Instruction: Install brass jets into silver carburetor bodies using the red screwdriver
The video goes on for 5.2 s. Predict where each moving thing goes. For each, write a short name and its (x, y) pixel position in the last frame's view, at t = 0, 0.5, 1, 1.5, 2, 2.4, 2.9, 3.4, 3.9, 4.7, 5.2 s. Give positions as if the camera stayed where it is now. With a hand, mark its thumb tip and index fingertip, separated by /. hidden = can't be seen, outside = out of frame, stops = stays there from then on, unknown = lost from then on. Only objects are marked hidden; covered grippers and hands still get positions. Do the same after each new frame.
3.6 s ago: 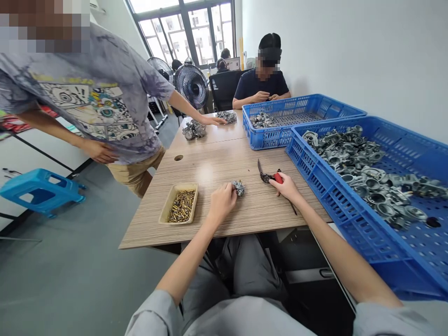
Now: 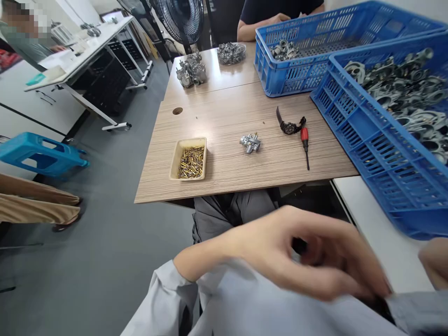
silver carburetor body: (250, 143) (252, 141) (255, 140) (254, 139) (254, 138) (254, 139) (253, 140) (329, 233) outside outside hidden
left hand: (344, 267)/(345, 259) (250, 144)/(248, 146) (250, 143)/(249, 145) (250, 143)/(249, 144) (251, 142)/(249, 144) (252, 142)/(249, 144) (244, 151)/(238, 155) (243, 157)/(239, 160) stops

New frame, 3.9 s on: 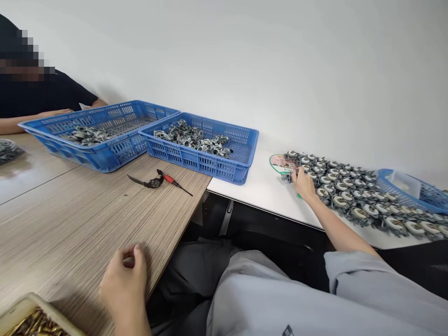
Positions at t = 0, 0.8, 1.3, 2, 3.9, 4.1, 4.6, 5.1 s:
silver carburetor body: hidden hidden hidden (211, 135) (116, 253) stops
right hand: (294, 172)/(297, 172) (286, 146)/(284, 143) (227, 155)/(221, 150) (211, 133)/(208, 132) (123, 246)/(118, 238) (124, 246)/(116, 236) stops

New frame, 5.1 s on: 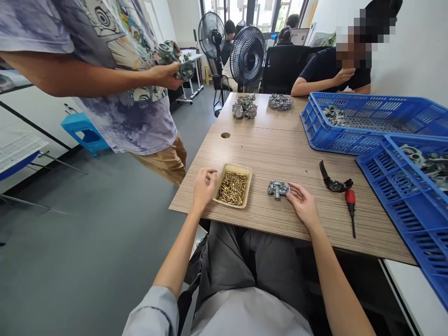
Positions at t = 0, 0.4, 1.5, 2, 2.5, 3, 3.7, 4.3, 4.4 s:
silver carburetor body: (278, 189) (279, 189) (278, 189) (280, 188) (285, 186) (280, 182) (286, 182) (292, 192) (293, 193)
small brass jet: hidden hidden (238, 171) (277, 184) (279, 182) (279, 184) (283, 183) hidden hidden
left hand: (215, 173)/(218, 173) (229, 175)/(233, 178) (240, 172)/(236, 176) (278, 185)/(276, 186) (280, 182)/(278, 183) (279, 185)/(277, 186) (282, 184)/(282, 184) (288, 188)/(288, 189) (289, 188)/(289, 190)
right hand: (286, 193)/(287, 184) (286, 193)/(287, 184) (287, 192)/(286, 183) (287, 192)/(286, 183) (296, 187)/(289, 182) (282, 171)/(283, 173) (292, 174)/(290, 181) (296, 182)/(294, 192) (297, 182)/(294, 192)

